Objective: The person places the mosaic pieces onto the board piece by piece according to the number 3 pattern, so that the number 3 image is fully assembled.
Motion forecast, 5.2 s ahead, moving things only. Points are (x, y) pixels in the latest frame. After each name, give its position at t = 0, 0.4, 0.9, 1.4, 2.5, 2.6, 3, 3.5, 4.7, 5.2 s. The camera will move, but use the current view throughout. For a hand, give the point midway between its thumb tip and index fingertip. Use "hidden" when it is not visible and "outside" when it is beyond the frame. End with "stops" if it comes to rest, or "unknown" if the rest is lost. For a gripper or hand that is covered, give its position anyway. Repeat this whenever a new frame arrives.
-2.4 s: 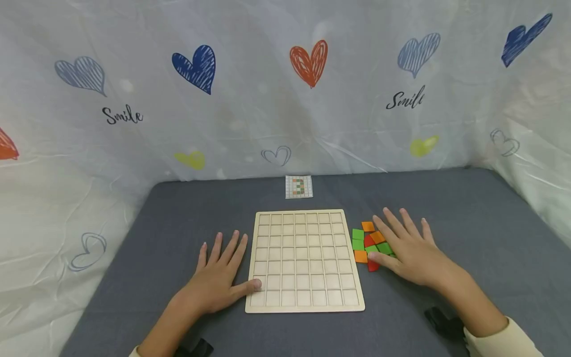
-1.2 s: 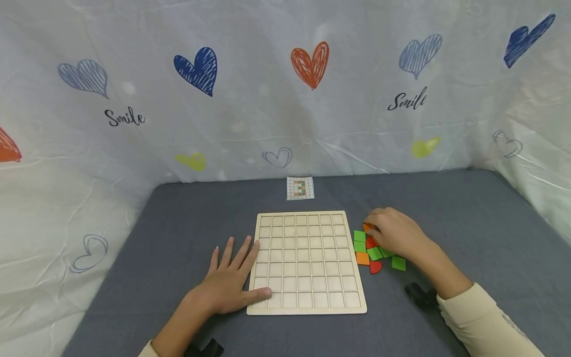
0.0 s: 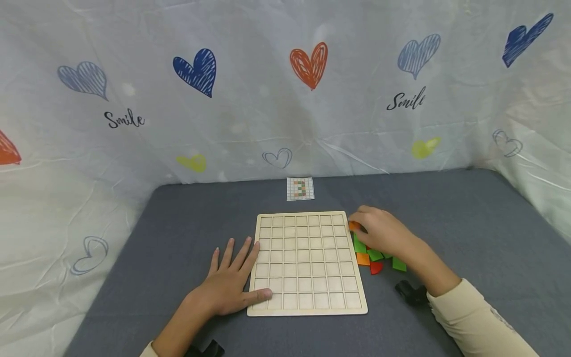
orange square tile: (354, 226) (348, 226) (336, 227) (320, 228) (298, 231) (296, 231) (293, 231) stops
right hand: (349, 228) (344, 230) (331, 231) (318, 232) (299, 235) (297, 235) (293, 235) (286, 236) (314, 241) (348, 234)

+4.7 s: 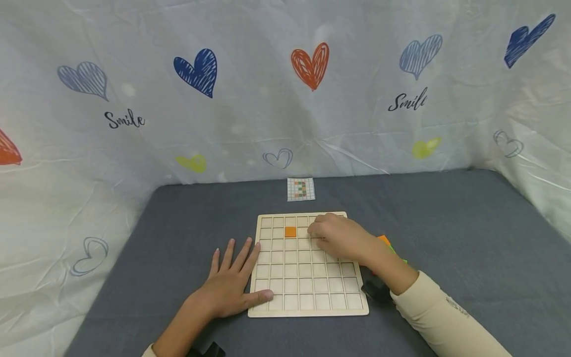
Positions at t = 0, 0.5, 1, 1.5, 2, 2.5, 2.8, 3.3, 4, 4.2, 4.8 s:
green square tile: (361, 236) (361, 236) (361, 236) (360, 238) (360, 236) (360, 236) (359, 235) (351, 233) (339, 232) (333, 232) (319, 232)
right hand: (315, 242) (349, 235) (357, 238) (362, 240) (360, 237) (358, 239) (358, 238) (350, 235) (338, 234) (333, 235) (320, 236)

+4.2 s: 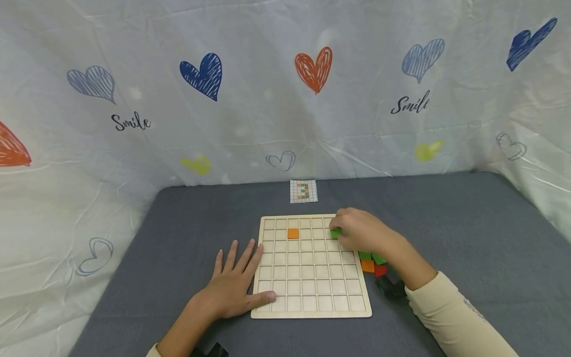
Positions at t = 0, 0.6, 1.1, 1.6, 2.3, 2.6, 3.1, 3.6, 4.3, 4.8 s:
green square tile: (335, 233) (322, 233) (315, 235) (307, 234) stops
right hand: (336, 237) (323, 237) (312, 238) (306, 237) (303, 238) (309, 240) (319, 253) (349, 248) (377, 248) (369, 244)

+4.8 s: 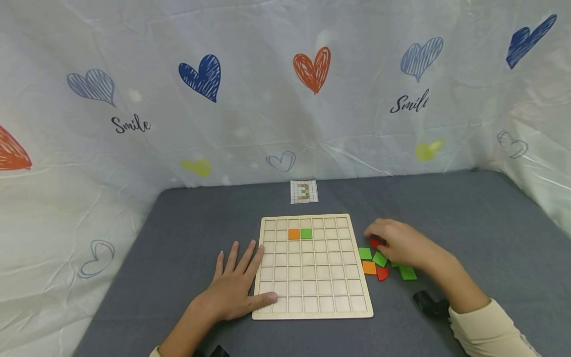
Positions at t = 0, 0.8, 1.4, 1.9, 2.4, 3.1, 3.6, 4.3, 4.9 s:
red quarter-circle tile: (376, 242) (373, 243) (360, 239) (348, 238) (338, 236) (324, 235) (323, 236) (319, 237) (318, 234)
right hand: (370, 244) (371, 247) (357, 243) (345, 243) (335, 240) (327, 237) (325, 238) (319, 240) (324, 251)

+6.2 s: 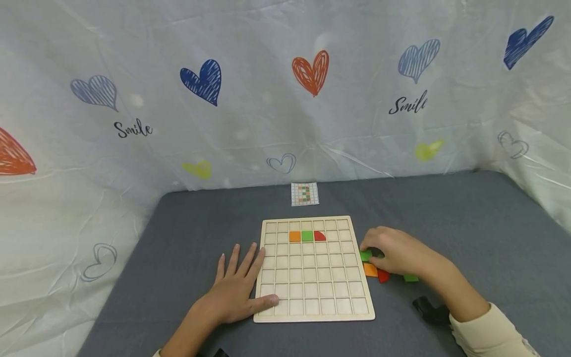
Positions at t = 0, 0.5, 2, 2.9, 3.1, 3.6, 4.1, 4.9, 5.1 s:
green square tile: (366, 256) (365, 254) (360, 247) (348, 244) (344, 245) (333, 246) (327, 247) (321, 249) (321, 250)
right hand: (363, 258) (363, 257) (357, 250) (344, 248) (339, 248) (329, 250) (325, 252) stops

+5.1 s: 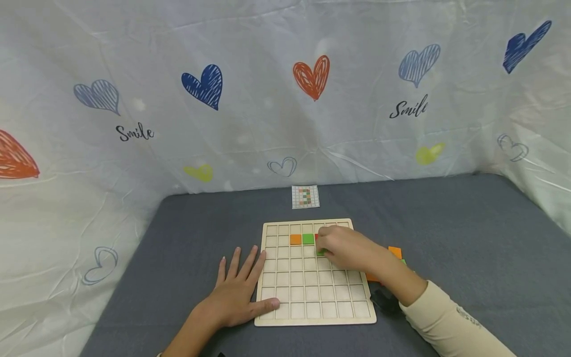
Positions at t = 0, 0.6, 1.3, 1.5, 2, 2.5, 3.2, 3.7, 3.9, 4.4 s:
orange square tile: (395, 252) (395, 252) (395, 252) (395, 252) (395, 250) (392, 250) (380, 251) (377, 253) (373, 254) (361, 255)
right hand: (323, 255) (332, 263) (378, 253) (384, 255) (388, 255) (386, 254) (378, 256) (374, 256) (370, 257) (357, 259)

